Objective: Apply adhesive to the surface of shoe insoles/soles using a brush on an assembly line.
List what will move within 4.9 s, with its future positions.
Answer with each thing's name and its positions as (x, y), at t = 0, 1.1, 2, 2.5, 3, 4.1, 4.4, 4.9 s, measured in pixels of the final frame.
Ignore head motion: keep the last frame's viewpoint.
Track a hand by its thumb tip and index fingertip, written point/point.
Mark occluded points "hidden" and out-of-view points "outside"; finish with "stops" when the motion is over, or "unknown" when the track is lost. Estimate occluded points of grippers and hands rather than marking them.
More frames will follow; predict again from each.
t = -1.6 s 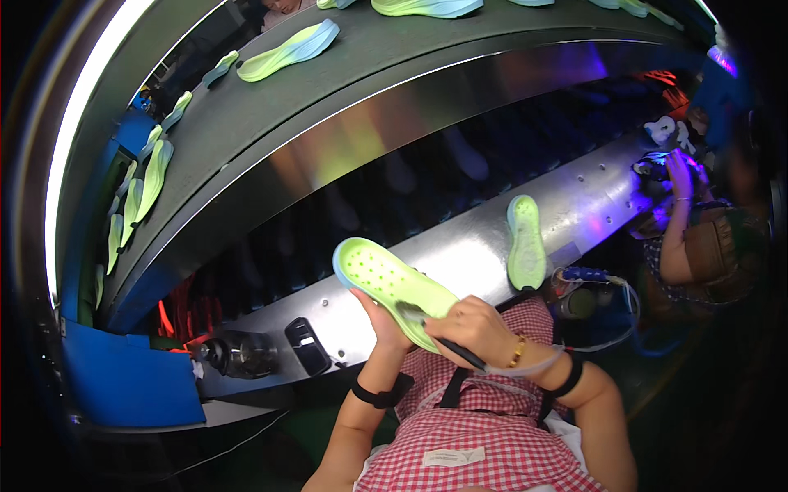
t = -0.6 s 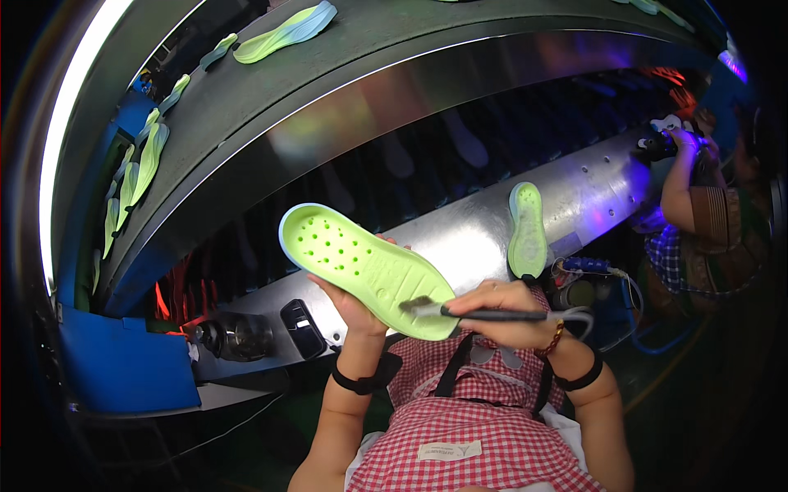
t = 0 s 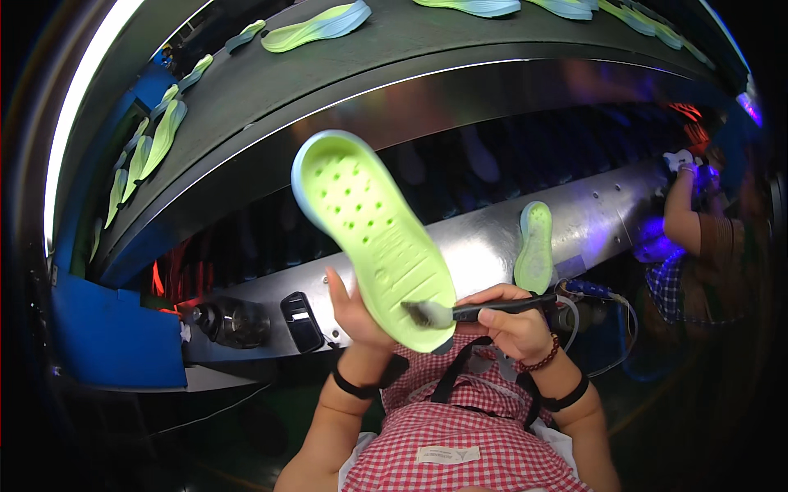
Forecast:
black glue brush with hose: (480, 311) (477, 314) (505, 340) (531, 311) (541, 241) (529, 266) (540, 274) (537, 261)
green and blue shoe sole: (376, 240) (422, 211) (461, 302) (444, 291) (463, 277) (204, 103) stops
green and blue shoe sole: (315, 27) (315, 27) (315, 27) (315, 27) (315, 27) (299, 40) (298, 42) (294, 125)
left hand: (321, 269)/(383, 230) (363, 265)/(406, 238) (421, 298)/(436, 303) (402, 293)/(420, 294) (423, 281)/(452, 276) (305, 51)/(292, 19) (324, 57)/(307, 51) (278, 223)/(289, 194)
right hand: (482, 322)/(469, 308) (464, 341)/(450, 324) (508, 347)/(484, 344) (522, 321)/(505, 311) (519, 247)/(515, 236) (523, 276)/(521, 258) (536, 279)/(534, 266) (531, 265)/(527, 253)

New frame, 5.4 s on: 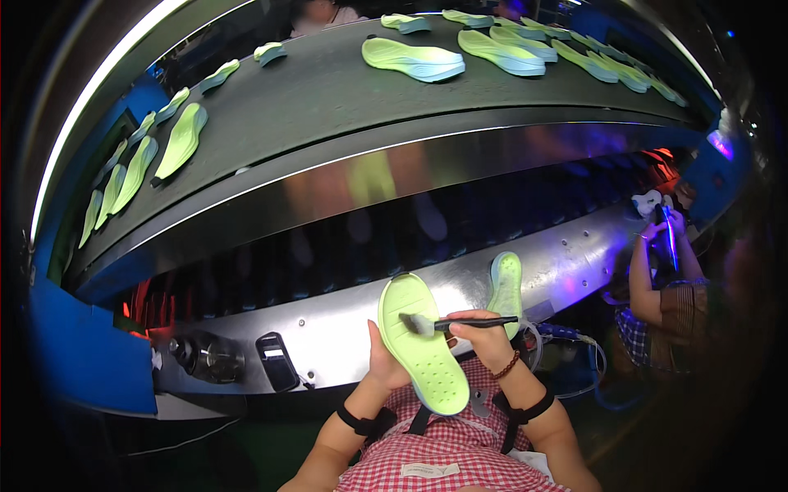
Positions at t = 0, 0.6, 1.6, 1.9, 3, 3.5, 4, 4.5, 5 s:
black glue brush with hose: (458, 323) (431, 345) (456, 366) (462, 381) (461, 363) (458, 366) (477, 361) (493, 370) (497, 363)
green and blue shoe sole: (421, 344) (405, 327) (372, 315) (353, 308) (354, 305) (410, 274) (453, 327) (430, 333) (410, 329)
left hand: (365, 320)/(428, 309) (363, 315)/(408, 301) (320, 312)/(385, 287) (293, 312)/(357, 274) (284, 311)/(359, 266) (365, 321)/(403, 300) (397, 325)/(424, 327) (368, 330)/(396, 330) (325, 328)/(365, 320)
right hand: (454, 327)/(448, 316) (423, 351)/(417, 338) (441, 375)/(434, 364) (451, 392)/(441, 382) (453, 374)/(444, 361) (448, 380)/(436, 366) (471, 380)/(456, 372) (485, 377)/(470, 370) (480, 371)/(470, 363)

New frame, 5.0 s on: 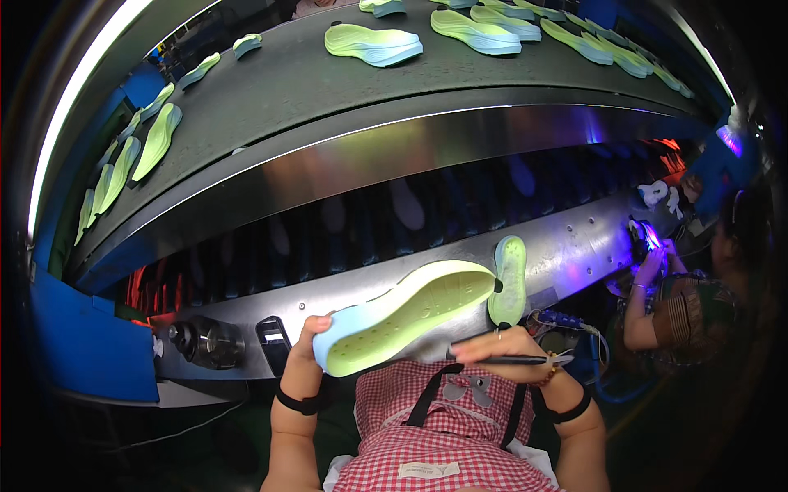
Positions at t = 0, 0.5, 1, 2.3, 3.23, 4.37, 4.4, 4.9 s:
black glue brush with hose: (492, 359) (448, 326) (446, 332) (456, 346) (478, 362) (484, 296) (484, 290) (496, 305)
green and blue shoe sole: (404, 317) (392, 320) (386, 321) (380, 258) (446, 320) (430, 304) (429, 299) (320, 204)
left hand: (314, 318)/(355, 309) (344, 298)/(401, 287) (330, 302)/(391, 280) (341, 302)/(391, 272) (411, 313)/(432, 318) (392, 313)/(417, 305) (396, 311)/(421, 304) (261, 262)/(310, 226)
right hand: (474, 367)/(463, 358) (434, 336)/(430, 322) (430, 352)/(423, 340) (449, 366)/(440, 349) (474, 371)/(453, 367) (476, 300)/(471, 290) (479, 294)/(475, 282) (498, 317)/(489, 305)

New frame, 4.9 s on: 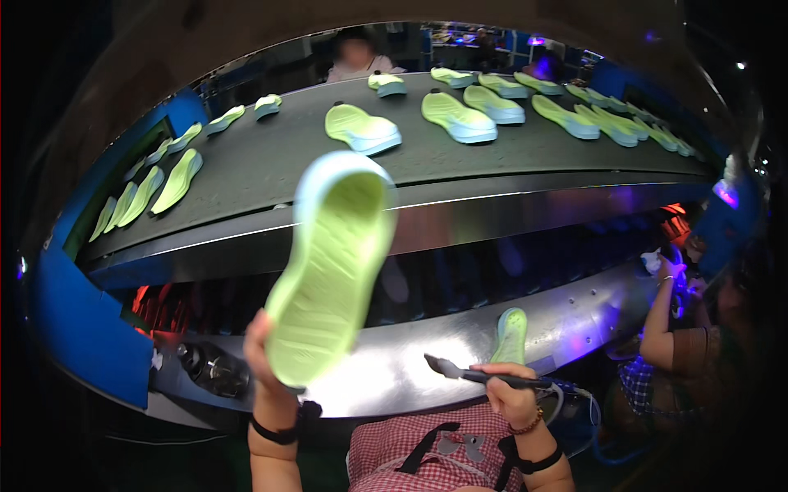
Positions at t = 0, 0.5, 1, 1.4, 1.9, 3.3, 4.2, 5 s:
black glue brush with hose: (486, 376) (488, 366) (487, 370) (499, 360) (460, 371) (450, 403) (469, 420) (471, 441)
green and blue shoe sole: (330, 268) (231, 169) stops
green and blue shoe sole: (363, 128) (363, 128) (318, 188) (347, 358) (424, 382) (412, 373) (368, 350) (456, 368)
left hand: (270, 313)/(318, 287) (372, 154)/(338, 120) (286, 204)/(282, 195) (326, 358)/(369, 348) (381, 353)/(423, 350) (364, 348)/(421, 339) (302, 346)/(371, 314) (402, 373)/(433, 376)
right hand: (487, 388)/(480, 376) (482, 370)/(478, 354) (483, 374)/(480, 361) (492, 364)/(490, 352) (452, 376)/(446, 366) (444, 412)/(437, 400) (457, 426)/(449, 415) (460, 445)/(447, 436)

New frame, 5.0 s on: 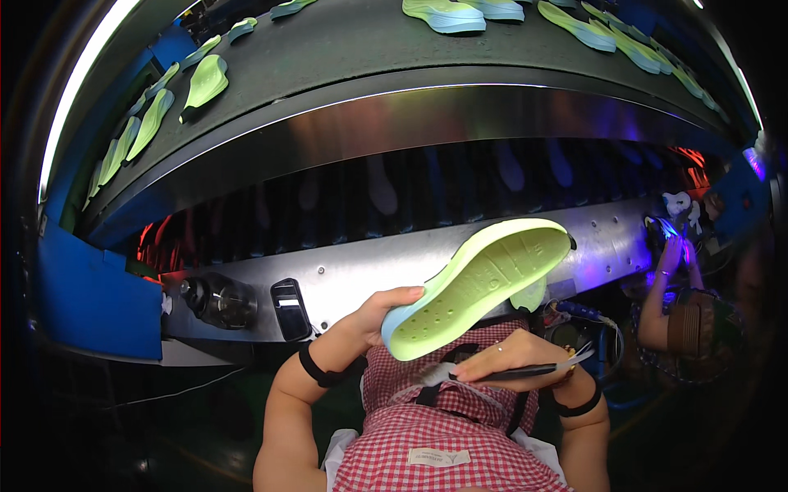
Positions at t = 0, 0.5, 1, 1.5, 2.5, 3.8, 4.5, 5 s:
black glue brush with hose: (492, 374) (492, 351) (506, 326) (489, 316) (498, 307) (468, 341) (467, 367) (477, 343)
green and blue shoe sole: (475, 287) (460, 312) (443, 303) (425, 290) (445, 294) (417, 283) (390, 291) (374, 279)
left hand: (415, 292)/(448, 296) (412, 296)/(443, 302) (372, 301)/(391, 294) (388, 257)/(443, 263) (429, 266)/(454, 269) (372, 269)/(421, 254) (334, 284)/(396, 255) (308, 280)/(376, 241)
right hand: (480, 378)/(467, 368) (506, 358)/(480, 351) (504, 339)/(496, 325) (480, 326)/(475, 309) (489, 311)/(486, 300) (463, 342)/(459, 332) (453, 373)/(446, 361) (467, 358)/(462, 341)

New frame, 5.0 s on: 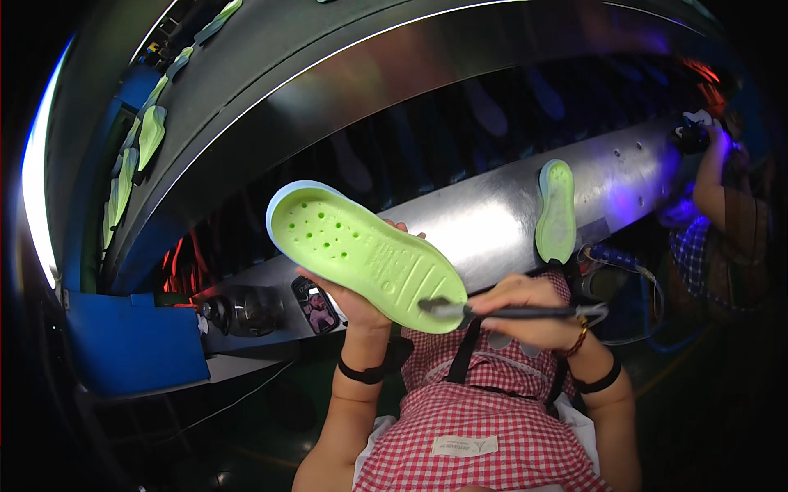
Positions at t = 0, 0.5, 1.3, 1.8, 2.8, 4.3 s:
black glue brush with hose: (499, 311) (484, 321) (501, 355) (514, 343) (540, 255) (577, 239)
green and blue shoe sole: (366, 257) (413, 230) (449, 216) (489, 303) (486, 262) (157, 123)
left hand: (295, 274)/(358, 214) (358, 282)/(408, 240) (381, 253)/(427, 230) (455, 283)/(486, 279) (443, 267)/(476, 261) (594, 452)/(613, 434)
right hand: (490, 331)/(480, 311) (478, 331)/(467, 317) (483, 370)/(470, 357) (518, 347)/(498, 345) (535, 259)/(525, 247) (586, 237)/(580, 229)

